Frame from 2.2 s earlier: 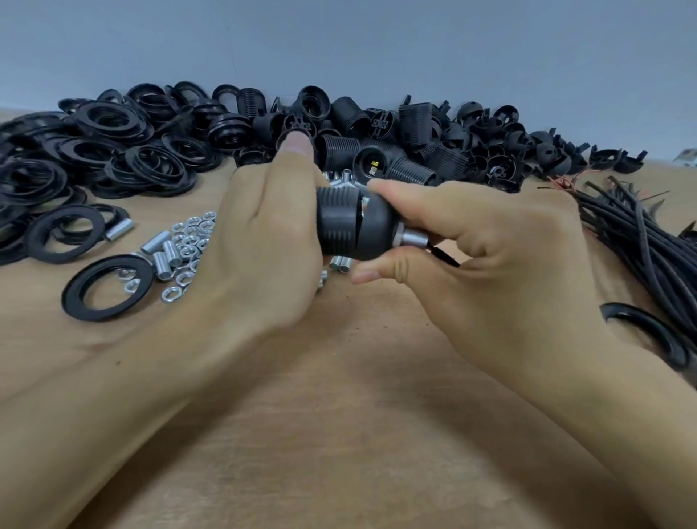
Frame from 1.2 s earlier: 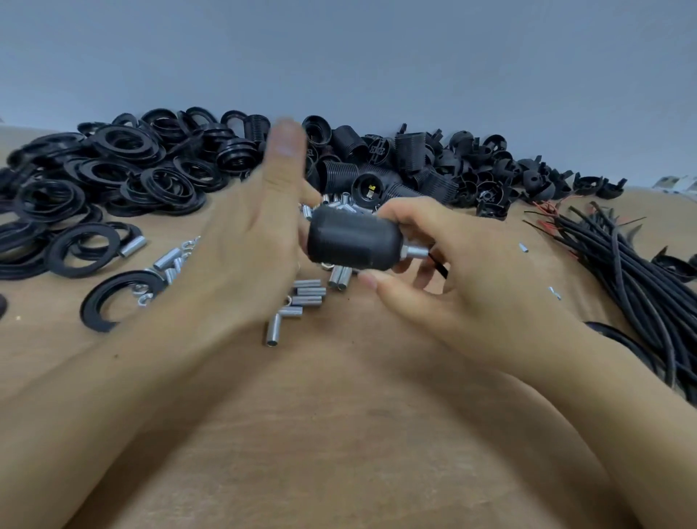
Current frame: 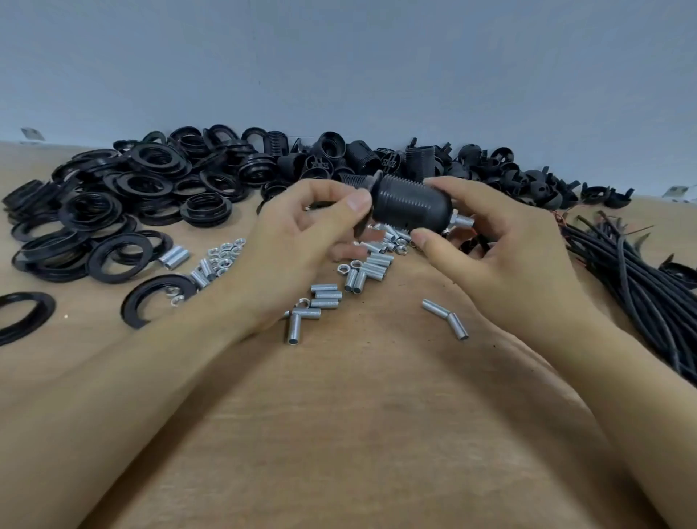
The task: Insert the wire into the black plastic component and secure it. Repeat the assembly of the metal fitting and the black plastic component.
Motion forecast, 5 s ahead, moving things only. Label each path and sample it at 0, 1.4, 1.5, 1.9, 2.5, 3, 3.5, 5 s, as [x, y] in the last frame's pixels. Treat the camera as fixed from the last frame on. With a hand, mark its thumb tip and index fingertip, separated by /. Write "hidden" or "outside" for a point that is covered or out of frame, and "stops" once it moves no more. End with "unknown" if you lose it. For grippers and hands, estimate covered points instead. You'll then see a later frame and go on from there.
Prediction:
assembled black lamp socket with cord: [412, 205] [398, 227] [403, 216] [403, 225] [401, 230] [403, 231] [414, 230] [625, 223]
black plastic shade ring: [368, 204] [357, 226] [350, 213] [357, 226] [351, 221] [362, 222] [377, 227] hidden
left hand: [356, 196]/[362, 199] [360, 194]/[373, 196] [348, 188]/[357, 182] [362, 199]/[372, 189] [352, 200]/[370, 182] [228, 118]/[325, 155] [299, 154]/[355, 159] [322, 249]/[328, 245]
right hand: [417, 235]/[417, 191] [404, 256]/[406, 198] [409, 244]/[412, 197] [409, 250]/[403, 206] [400, 257]/[404, 216] [406, 256]/[403, 218] [414, 252]/[409, 210] [435, 241]/[432, 236]

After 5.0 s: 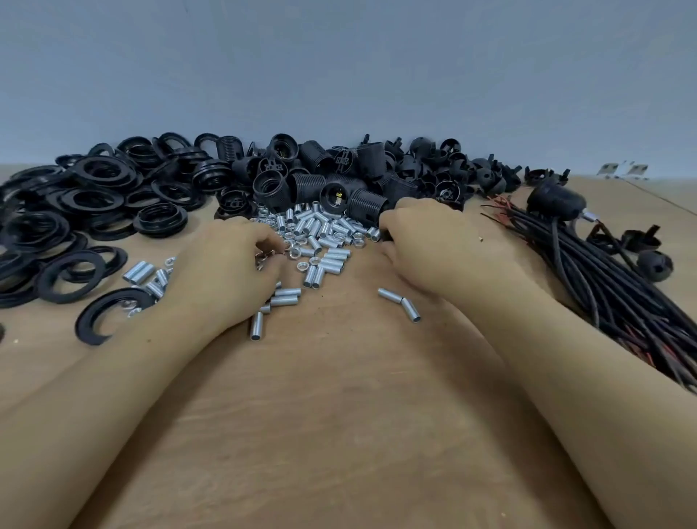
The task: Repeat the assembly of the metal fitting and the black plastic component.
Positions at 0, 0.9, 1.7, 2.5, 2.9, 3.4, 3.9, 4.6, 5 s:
small metal hex nut: hidden [288, 234] [324, 226] [318, 221] [323, 225] [321, 224] [324, 226] [341, 224] [362, 201]
threaded metal tube: hidden hidden [331, 228] [323, 221] [330, 224] [326, 226] [329, 226] [345, 224] [365, 201]
left hand: [280, 250]/[286, 245] [288, 234]/[295, 220] [320, 230]/[316, 214] [307, 216]/[314, 210] [312, 224]/[315, 208] [310, 222]/[316, 212] [312, 235]/[314, 205] [252, 184]/[290, 163] [240, 179]/[274, 170]
right hand: [389, 232]/[386, 228] [325, 259]/[324, 258] [339, 233]/[331, 221] [339, 217]/[334, 218] [334, 223]/[331, 213] [334, 224]/[329, 219] [338, 218]/[336, 211] [349, 211]/[352, 207] [373, 192]/[376, 190]

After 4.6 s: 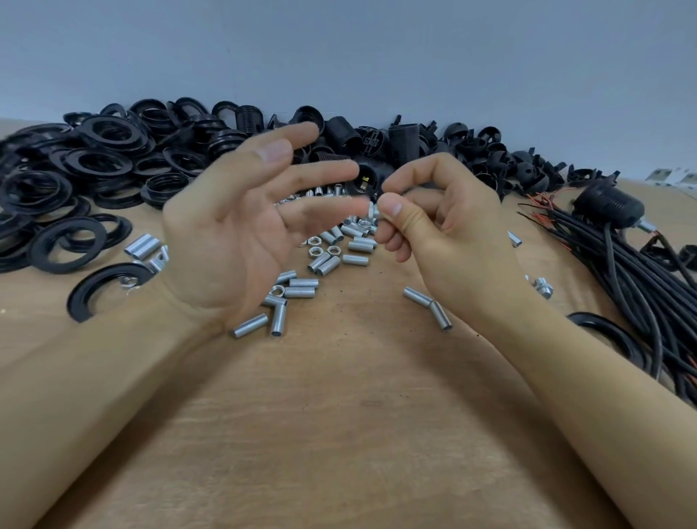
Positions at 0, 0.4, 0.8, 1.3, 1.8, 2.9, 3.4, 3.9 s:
small metal hex nut: [372, 210] [397, 186] [463, 172] [364, 228] [401, 191] [378, 204] [367, 194] [365, 200]
threaded metal tube: [377, 210] [401, 186] [466, 174] [367, 229] [402, 191] [390, 206] [379, 196] [371, 201]
black plastic socket cap: hidden [404, 227] [404, 227] [404, 227] [400, 302] [358, 199] [348, 193] [346, 196]
left hand: [276, 153]/[320, 134] [261, 147]/[301, 141] [326, 221]/[336, 211] [362, 282]/[365, 251] [408, 328]/[422, 280] [364, 216]/[362, 168] [352, 210]/[351, 163] [349, 212]/[354, 167]
right hand: [383, 196]/[388, 191] [411, 177]/[416, 174] [464, 170]/[471, 165] [369, 226]/[363, 217] [407, 185]/[407, 186] [401, 163]/[394, 252] [384, 206]/[375, 205] [378, 198]/[393, 240]

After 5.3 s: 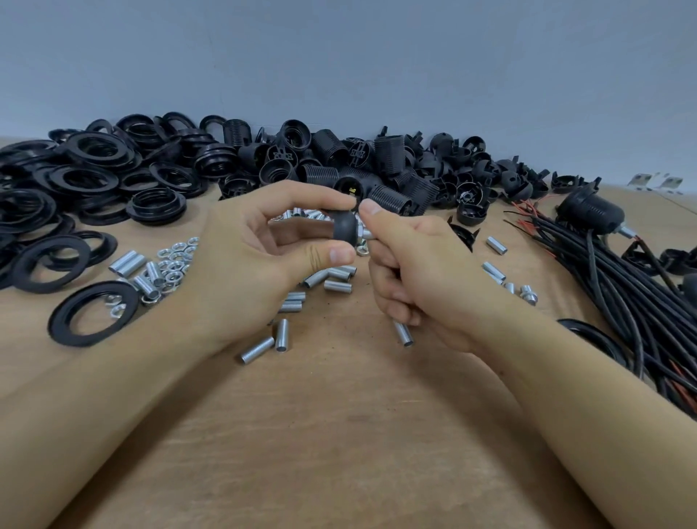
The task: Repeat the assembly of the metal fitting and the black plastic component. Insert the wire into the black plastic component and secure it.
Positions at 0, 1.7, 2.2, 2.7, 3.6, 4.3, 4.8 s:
black plastic socket cap: [345, 228] [333, 237] [332, 237] [311, 205] hidden hidden hidden
black cable with red lead: hidden hidden [573, 189] [582, 270] hidden hidden hidden
left hand: [359, 254]/[351, 200] [349, 254]/[345, 209] [351, 253]/[343, 208] [299, 173]/[323, 171] unknown

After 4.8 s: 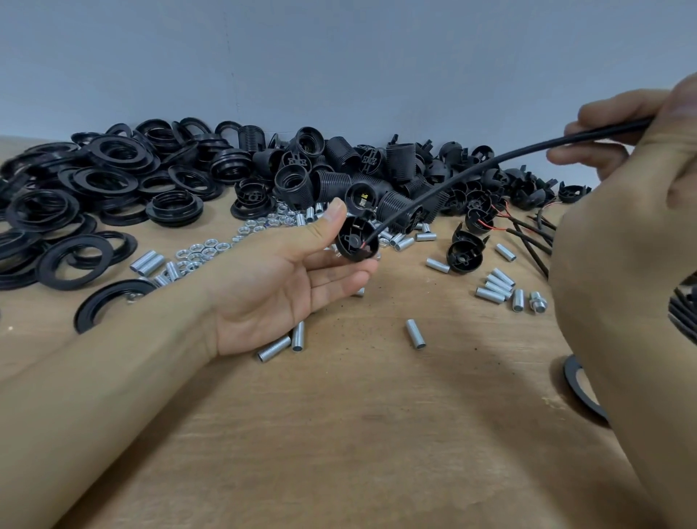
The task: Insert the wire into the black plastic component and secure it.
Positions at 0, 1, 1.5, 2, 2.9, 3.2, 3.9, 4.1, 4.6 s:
small metal hex nut: hidden hidden hidden hidden hidden [555, 253] [490, 275] [496, 268] [457, 300]
threaded metal tube: hidden hidden hidden hidden hidden [563, 262] [495, 280] [500, 275] [461, 308]
black plastic socket cap: hidden hidden hidden [336, 207] [485, 228] [540, 235] [476, 258] [485, 252] [442, 280]
black cable with red lead: hidden hidden hidden [512, 156] [595, 292] [629, 347] [550, 366] [546, 370] [513, 409]
black threaded socket body: [292, 184] [292, 184] [292, 184] [292, 184] [292, 184] [292, 184] [296, 181] [310, 154] [313, 214]

